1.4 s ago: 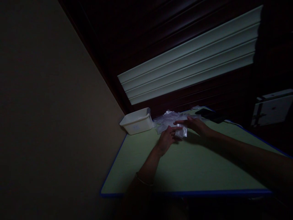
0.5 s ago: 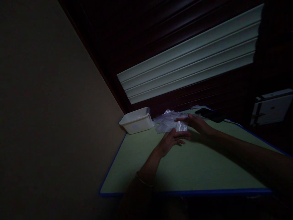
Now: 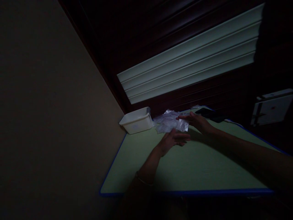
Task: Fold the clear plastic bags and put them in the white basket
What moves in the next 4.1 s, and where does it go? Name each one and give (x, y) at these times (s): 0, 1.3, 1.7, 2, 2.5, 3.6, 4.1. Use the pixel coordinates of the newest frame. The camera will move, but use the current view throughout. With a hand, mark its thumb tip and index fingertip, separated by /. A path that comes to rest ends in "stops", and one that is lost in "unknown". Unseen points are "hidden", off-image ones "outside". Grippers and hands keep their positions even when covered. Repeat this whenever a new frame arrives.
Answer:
small clear plastic bag: (183, 125) (178, 125) (177, 125) (178, 129) (180, 128) stops
left hand: (173, 128)/(190, 136) (176, 128)/(186, 131) (178, 130)/(187, 133) (181, 132)/(191, 137) (182, 133)/(193, 136) (185, 135)/(194, 136) (186, 135)/(194, 136)
right hand: (190, 112)/(180, 118) (182, 124)/(172, 130) (181, 124)/(171, 131) (183, 121)/(172, 127) (185, 118)/(175, 114) (187, 115)/(175, 120) (185, 118)/(174, 122)

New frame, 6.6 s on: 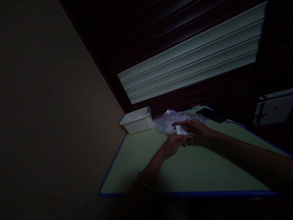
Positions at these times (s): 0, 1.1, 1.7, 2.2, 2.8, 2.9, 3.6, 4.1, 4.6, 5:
small clear plastic bag: (181, 130) (183, 137) (184, 137) (183, 131) (184, 129) (184, 129) (183, 138) (183, 139) (184, 136) (183, 131)
left hand: (186, 136)/(195, 137) (175, 127)/(185, 129) (180, 130)/(188, 132) (183, 133)/(191, 135) (186, 134)/(195, 137) (186, 135)/(195, 138) (179, 130)/(187, 132) (180, 130)/(189, 133) (179, 131)/(190, 134) (181, 132)/(193, 136)
right hand: (184, 120)/(174, 126) (184, 122)/(174, 129) (184, 121)/(175, 129) (186, 117)/(176, 126) (187, 115)/(177, 123) (188, 115)/(177, 122) (182, 123)/(174, 131) (183, 122)/(174, 131) (184, 120)/(175, 128) (185, 118)/(176, 126)

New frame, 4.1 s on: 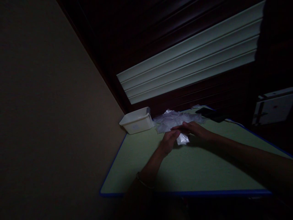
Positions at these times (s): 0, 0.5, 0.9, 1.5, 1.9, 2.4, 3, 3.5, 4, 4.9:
small clear plastic bag: (183, 139) (183, 136) (182, 131) (183, 129) (183, 130) (183, 133) (183, 129) (184, 127) (184, 126) (182, 130)
left hand: (179, 130)/(188, 132) (178, 131)/(189, 134) (180, 132)/(192, 136) (181, 132)/(193, 137) (176, 130)/(188, 132) (176, 129)/(187, 131) (178, 131)/(191, 134) (181, 132)/(192, 135) (181, 130)/(186, 137) (180, 130)/(179, 132)
right hand: (182, 122)/(173, 131) (183, 120)/(174, 128) (184, 118)/(175, 126) (186, 115)/(176, 122) (185, 116)/(176, 123) (184, 118)/(175, 125) (187, 115)/(177, 122) (188, 114)/(178, 120) (188, 113)/(178, 119) (186, 116)/(177, 123)

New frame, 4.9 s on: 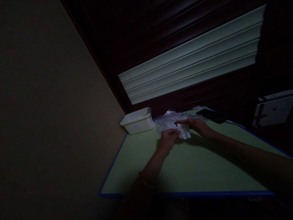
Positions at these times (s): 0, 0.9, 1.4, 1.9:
small clear plastic bag: (184, 131) (178, 127) stops
left hand: (181, 131)/(180, 133) (175, 128)/(175, 129) (175, 130)/(177, 128) (172, 126)/(175, 130)
right hand: (187, 117)/(178, 123) (183, 121)/(183, 124) (183, 120)/(179, 125) (184, 123)/(178, 127)

